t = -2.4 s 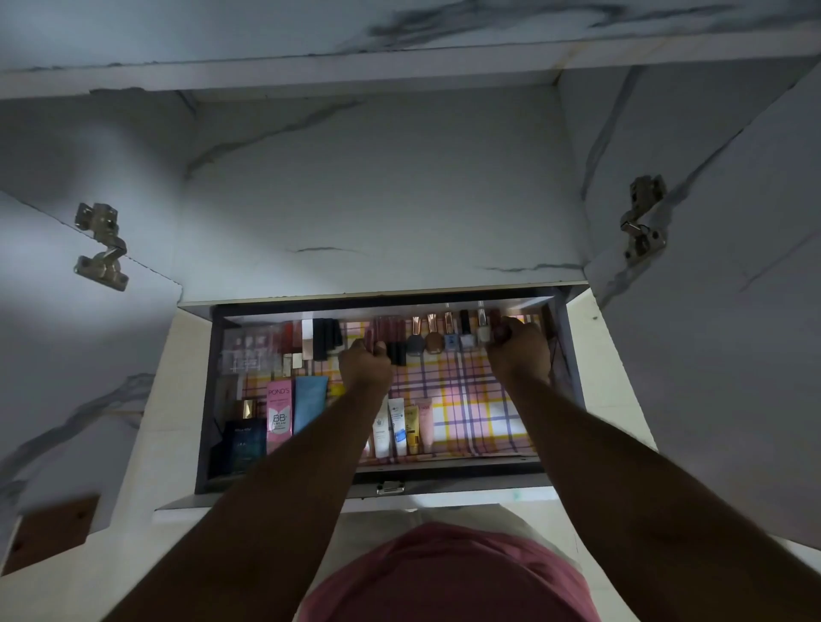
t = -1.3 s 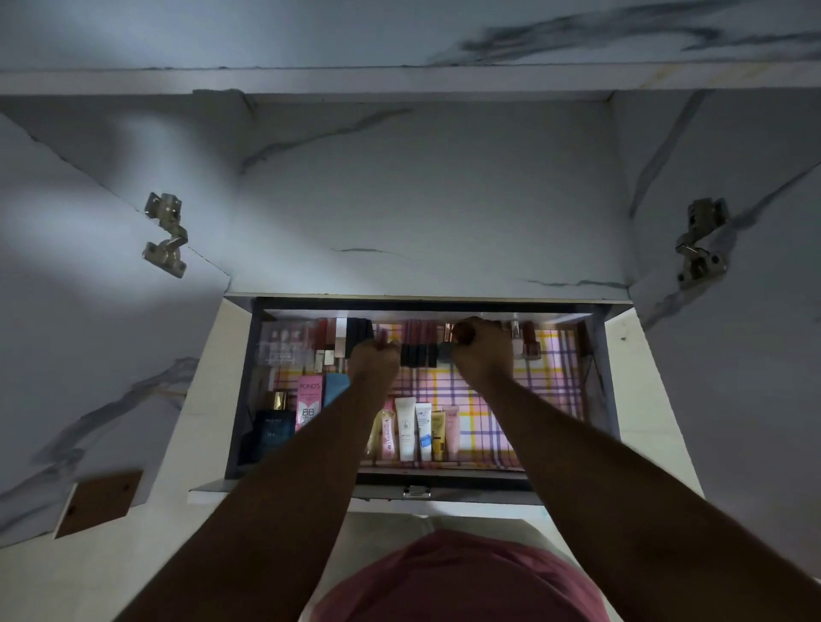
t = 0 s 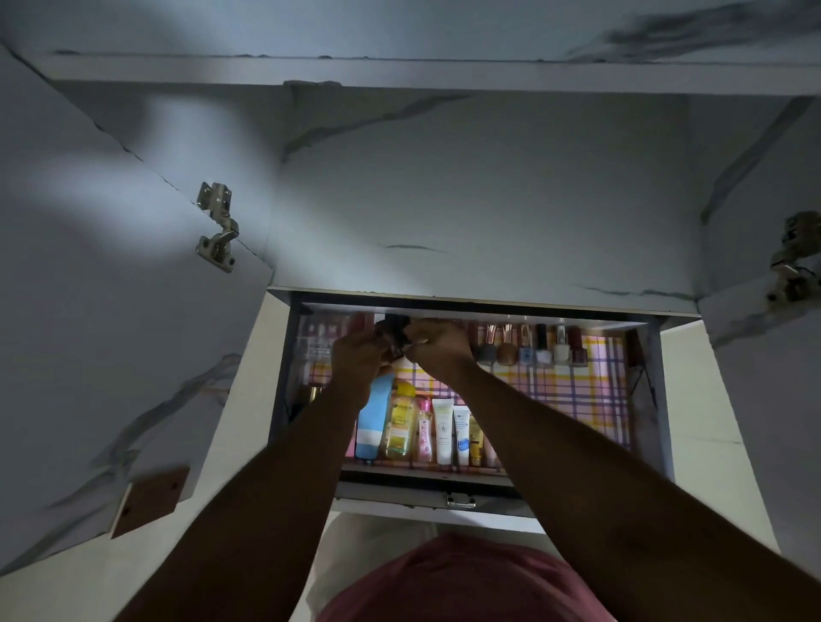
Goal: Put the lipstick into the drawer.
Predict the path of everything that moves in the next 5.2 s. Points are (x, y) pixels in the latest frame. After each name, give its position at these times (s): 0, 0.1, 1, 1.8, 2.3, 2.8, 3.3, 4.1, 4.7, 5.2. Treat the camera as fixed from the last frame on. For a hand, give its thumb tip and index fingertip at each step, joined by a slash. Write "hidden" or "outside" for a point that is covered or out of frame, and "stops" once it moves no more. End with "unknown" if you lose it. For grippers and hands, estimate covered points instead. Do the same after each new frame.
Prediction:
left hand: (388, 342)/(389, 337) (379, 342)/(380, 332) (382, 338)/(388, 335) (377, 339)/(385, 343) (388, 352)/(402, 343) (385, 357)/(402, 354) (400, 351)/(412, 326) (433, 355)/(446, 336) (477, 381)/(512, 350) (462, 387)/(504, 343)
right hand: (410, 356)/(406, 337) (420, 352)/(412, 320) (415, 351)/(413, 327) (397, 347)/(407, 332) (421, 347)/(427, 345) (408, 345)/(418, 351) (455, 362)/(465, 346) (485, 363)/(500, 336) (540, 370)/(549, 334) (534, 371)/(548, 330)

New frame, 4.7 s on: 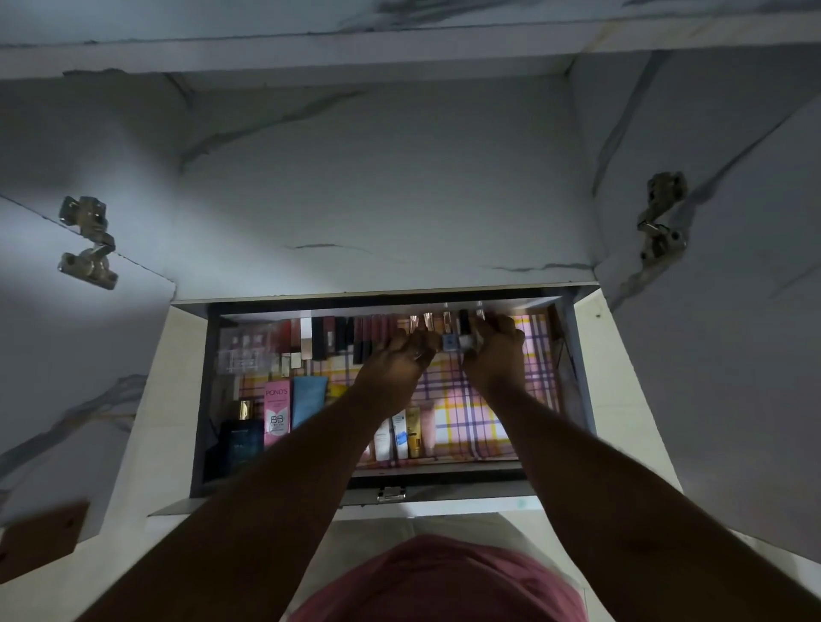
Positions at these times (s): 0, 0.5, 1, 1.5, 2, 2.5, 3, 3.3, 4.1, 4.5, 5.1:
white marbled cabinet door: (64, 372) (64, 372) (64, 372) (64, 372) (64, 372) outside outside outside (18, 1) stops
white marbled cabinet door: (731, 333) (731, 333) (731, 333) (731, 333) (731, 333) (731, 333) (731, 333) (731, 333) (731, 333) outside (709, 40)
left hand: (404, 372)/(435, 338) (391, 380)/(427, 332) (398, 388)/(411, 353) (243, 450)/(238, 406) unknown
right hand: (466, 355)/(472, 318) (460, 356)/(469, 314) (464, 360)/(471, 323) (264, 414)/(277, 361) unknown

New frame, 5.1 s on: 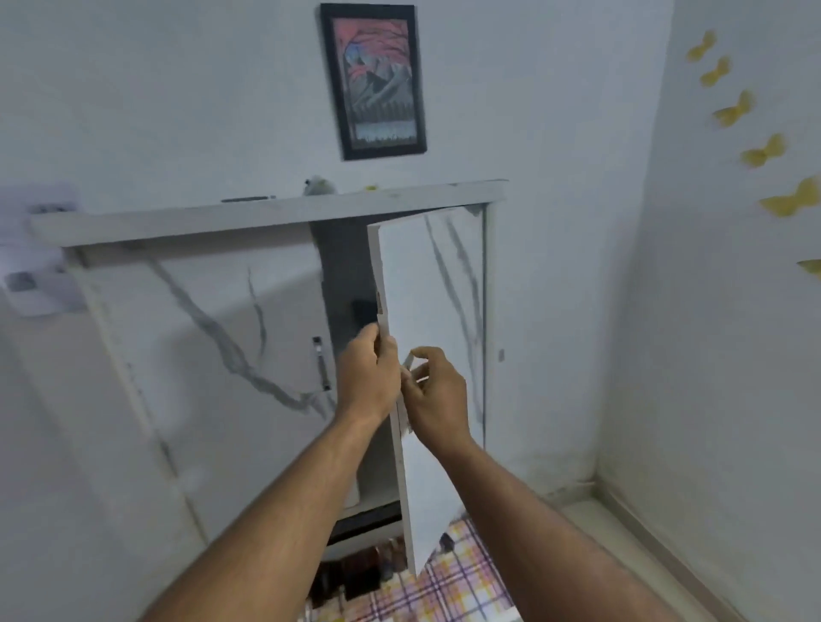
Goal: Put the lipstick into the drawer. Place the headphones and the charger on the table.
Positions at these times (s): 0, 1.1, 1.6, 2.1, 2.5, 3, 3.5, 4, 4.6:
white drawer with plaid liner: (410, 583) (410, 583) (372, 572) (364, 519) (363, 537) (363, 537) hidden hidden hidden
left hand: (385, 334)/(394, 352) outside (301, 603)/(329, 611) (287, 514)/(319, 534) (294, 506)/(323, 524) outside unknown
right hand: (399, 367)/(407, 356) outside (442, 544)/(436, 570) (421, 460)/(397, 500) (404, 465)/(391, 499) outside unknown

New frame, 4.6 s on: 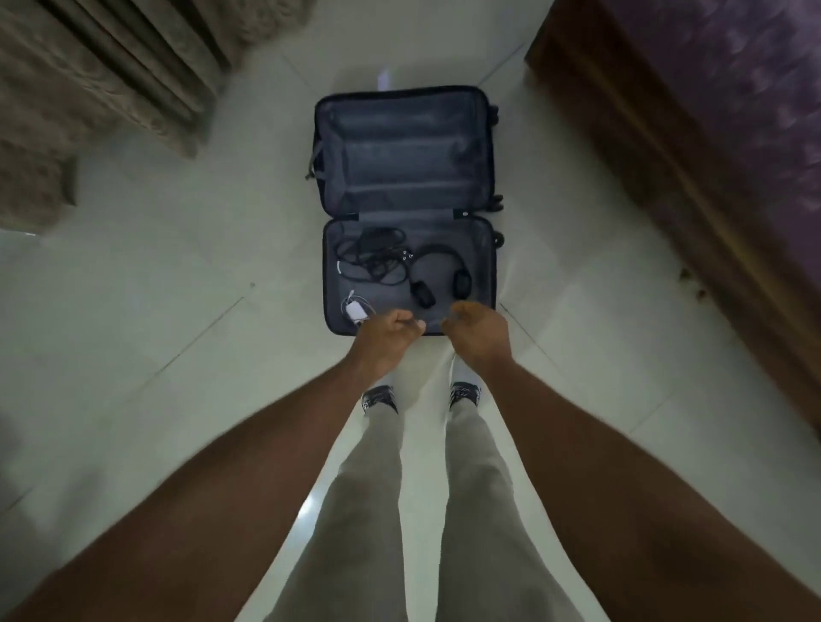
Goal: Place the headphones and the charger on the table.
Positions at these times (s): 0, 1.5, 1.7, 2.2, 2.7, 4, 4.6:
black headphones: (440, 273) (423, 271) (407, 255) outside outside outside outside
white charger with cable: (357, 309) (382, 305) (359, 312) outside outside outside outside
left hand: (428, 323)/(413, 319) (387, 310)/(384, 293) (368, 311)/(360, 292) outside unknown
right hand: (446, 322)/(452, 313) (409, 304)/(427, 300) (393, 304)/(419, 297) outside/(8, 506) unknown

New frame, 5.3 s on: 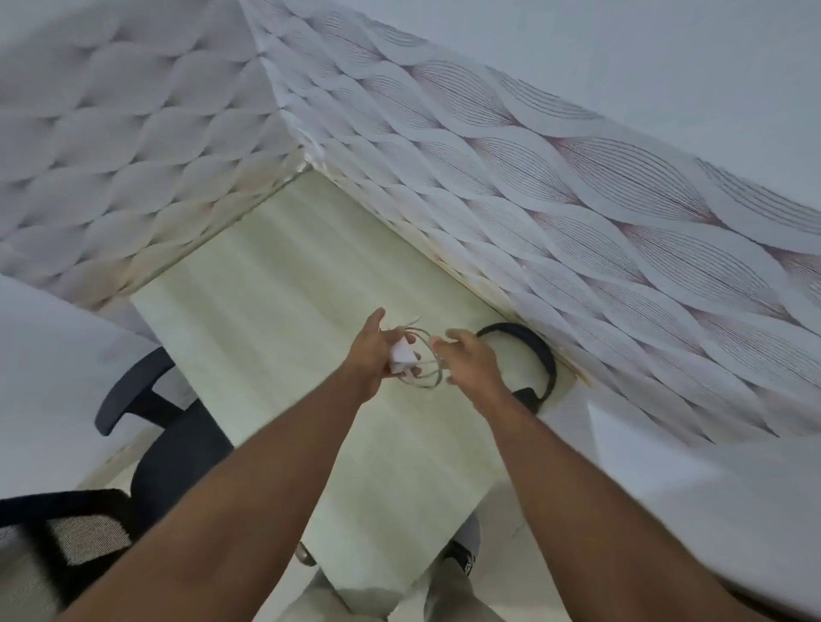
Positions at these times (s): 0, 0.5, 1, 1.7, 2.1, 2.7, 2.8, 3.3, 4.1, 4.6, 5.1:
white charger with cable: (407, 355) (321, 320) (310, 237) (304, 201) (301, 183) stops
left hand: (402, 333)/(387, 313) (298, 281)/(317, 291) (278, 262)/(261, 230) (282, 269)/(266, 229) (280, 269)/(265, 228) (329, 322)/(325, 301) (358, 366)/(356, 338) outside outside outside outside
right hand: (432, 340)/(444, 339) (306, 320)/(322, 312) (298, 234)/(303, 236) unknown

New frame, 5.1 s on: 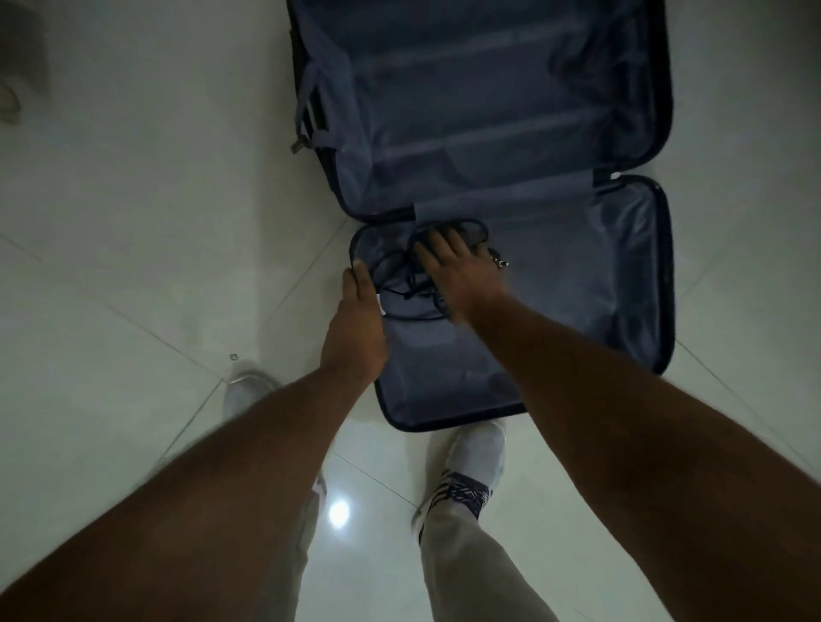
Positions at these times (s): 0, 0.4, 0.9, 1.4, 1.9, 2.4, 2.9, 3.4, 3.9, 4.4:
black laptop charger with cable: (434, 269) (436, 295) (434, 318) (446, 323) hidden hidden hidden hidden hidden hidden
left hand: (385, 333)/(356, 262) (380, 328)/(351, 263) (377, 336)/(351, 264) (375, 347)/(347, 284) unknown
right hand: (457, 311)/(425, 238) (431, 323)/(442, 269) (441, 360)/(450, 298) (421, 337)/(448, 302) unknown

